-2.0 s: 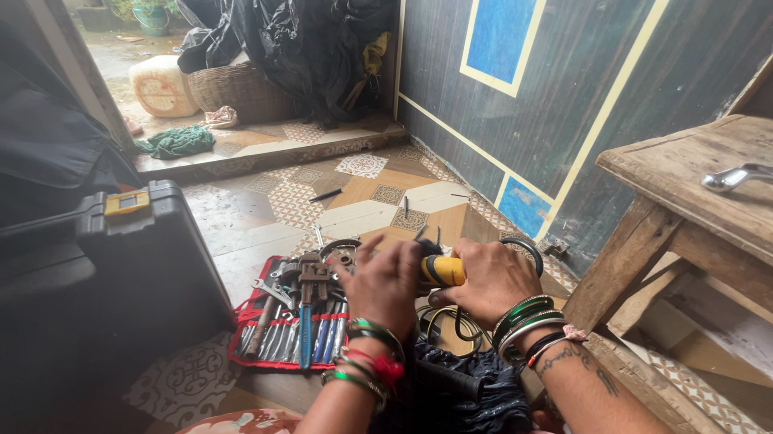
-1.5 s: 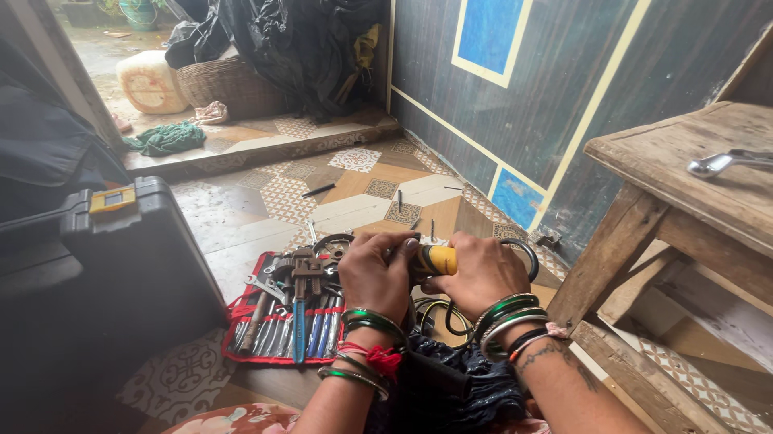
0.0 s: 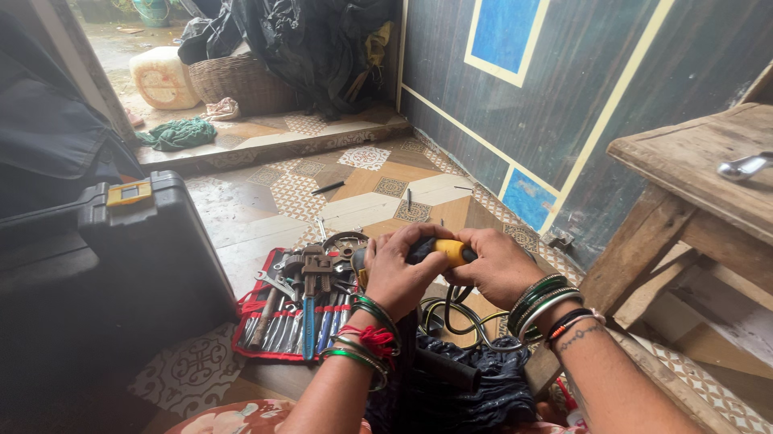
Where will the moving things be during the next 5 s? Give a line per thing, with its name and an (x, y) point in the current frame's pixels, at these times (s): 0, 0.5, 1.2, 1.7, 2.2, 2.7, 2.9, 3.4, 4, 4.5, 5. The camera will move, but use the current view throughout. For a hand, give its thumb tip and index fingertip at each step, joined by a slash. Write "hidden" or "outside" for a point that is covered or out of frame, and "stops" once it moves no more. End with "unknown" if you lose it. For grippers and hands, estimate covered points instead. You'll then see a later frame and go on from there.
yellow and black corded drill: (425, 252) (425, 252) (412, 257) (418, 241) (440, 257) (448, 263) (438, 275) (439, 271) (431, 295) (464, 298) (498, 297)
dark navy cloth: (459, 386) (456, 384) (450, 382) (453, 378) (458, 378) (455, 384) (434, 378) (445, 380) (419, 396) (441, 385) (411, 353)
left hand: (445, 260)/(445, 240) (442, 262)/(443, 239) (387, 238)/(392, 237) (419, 255)/(413, 234) (425, 245)/(428, 234) (418, 249)/(424, 241) (376, 237)/(377, 229) (420, 233)/(423, 240) (412, 263)/(420, 275) (432, 288)/(439, 288) (476, 298)/(475, 274)
right hand: (448, 276)/(438, 257) (448, 277)/(439, 250) (472, 285)/(466, 255) (479, 260)/(452, 232) (470, 270)/(470, 256) (507, 279)/(493, 258) (521, 281)/(507, 263) (497, 277)/(489, 258) (473, 282)/(506, 230) (465, 268)/(460, 264) (506, 256)/(487, 257)

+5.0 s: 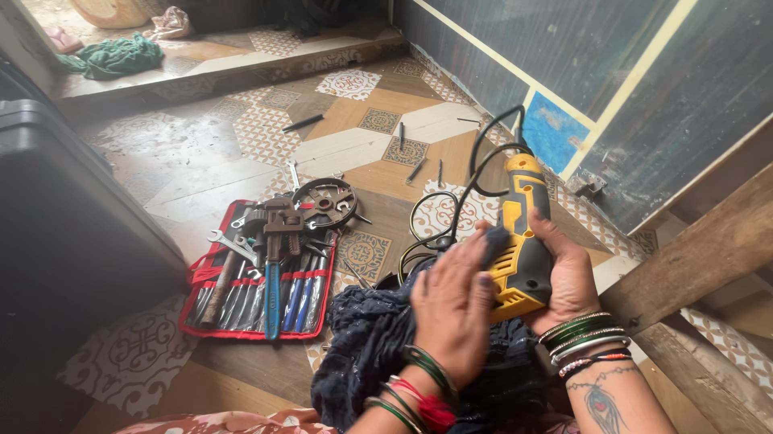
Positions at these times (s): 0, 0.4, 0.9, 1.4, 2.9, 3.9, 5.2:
yellow and black corded drill: (517, 268) (495, 269) (489, 267) (488, 272) (479, 293) (489, 297) (490, 305)
dark navy cloth: (393, 356) (451, 363) (435, 364) (445, 373) (426, 368) (427, 374) (427, 381)
left hand: (487, 277)/(485, 239) (433, 279)/(435, 258) (420, 261)/(421, 250) (414, 278)/(422, 283) (389, 277)/(382, 276) (413, 291)/(412, 280) (418, 298)/(416, 277)
right hand: (532, 212)/(501, 211) (511, 226)/(485, 211) (502, 227)/(470, 216) (498, 234)/(480, 216) (473, 273)/(465, 240) (478, 280)/(479, 254) (481, 273)/(482, 257)

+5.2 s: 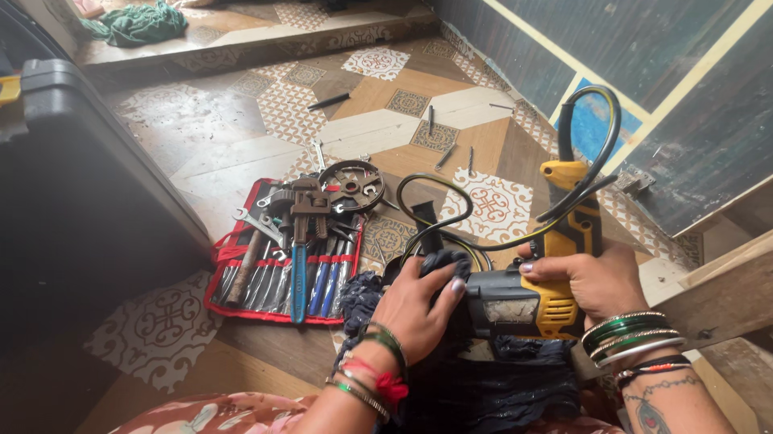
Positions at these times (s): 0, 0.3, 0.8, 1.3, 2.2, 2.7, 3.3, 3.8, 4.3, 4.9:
yellow and black corded drill: (539, 301) (540, 301) (535, 296) (531, 293) (529, 296) (492, 273) (456, 243) (462, 235) stops
dark navy cloth: (465, 376) (463, 381) (456, 376) (460, 378) (464, 384) (423, 365) (401, 341) (411, 343) (408, 341) (347, 304)
left hand: (459, 289)/(456, 266) (442, 294)/(442, 282) (455, 281)/(444, 272) (453, 271)/(445, 268) (448, 347)/(428, 280) (413, 299)/(392, 227) (398, 261)/(374, 192) (452, 233)/(448, 198) (455, 222)/(455, 195) (474, 232)/(473, 205)
right hand: (531, 267)/(531, 250) (539, 258)/(555, 253) (544, 249)/(584, 254) (541, 248)/(587, 254) (541, 244)/(567, 257) (546, 236)/(525, 251) (453, 289)/(468, 215) (435, 266)/(470, 222) (447, 264)/(475, 226) (461, 264)/(478, 228)

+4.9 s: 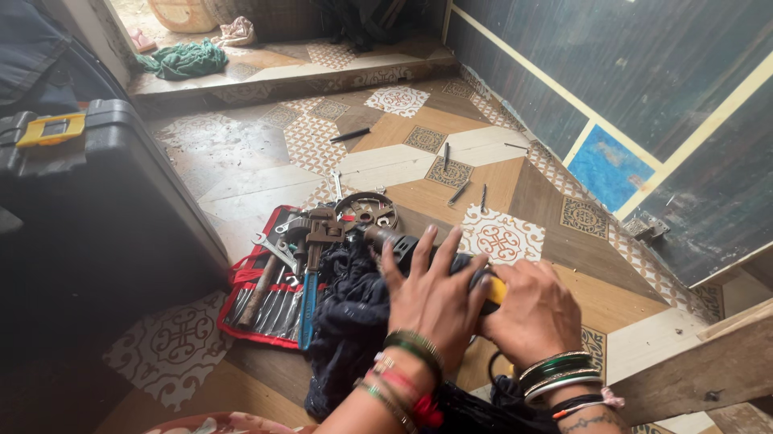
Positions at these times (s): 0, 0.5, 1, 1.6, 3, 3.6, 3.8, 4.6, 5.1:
yellow and black corded drill: (478, 285) (464, 283) (457, 284) (455, 286) (449, 287) stops
dark navy cloth: (362, 344) (415, 389) (398, 375) (383, 366) (358, 351) (357, 361) (364, 366) (381, 375) (388, 384)
left hand: (485, 282)/(485, 256) (415, 251)/(417, 248) (424, 216)/(409, 243) (394, 223)/(383, 215) (350, 230)/(353, 222) (346, 227)/(342, 246) (341, 228)/(335, 249) (406, 260)/(387, 250) (396, 271)/(393, 266)
right hand: (473, 311)/(489, 277) (455, 321)/(490, 272) (453, 322)/(489, 275) (453, 322)/(486, 272) (450, 326)/(479, 274) (452, 334)/(471, 289) (453, 335)/(474, 289) (451, 329)/(479, 286) (451, 332)/(480, 284)

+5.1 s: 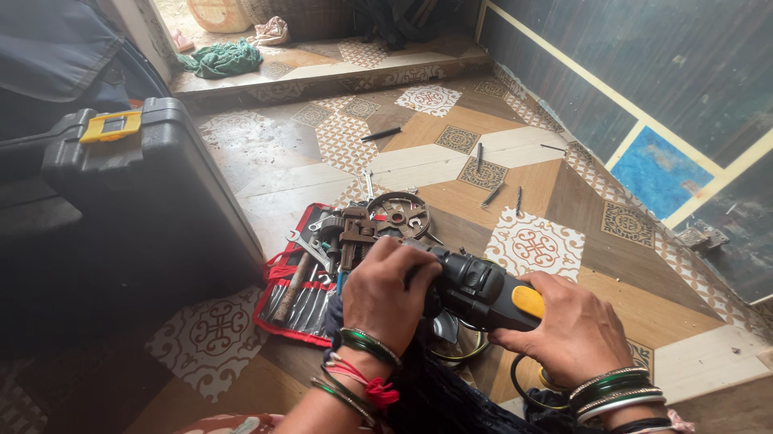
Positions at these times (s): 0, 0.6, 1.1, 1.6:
left hand: (435, 268)/(432, 263) (411, 238)/(405, 243) (438, 272)/(421, 267) (431, 287)/(413, 274)

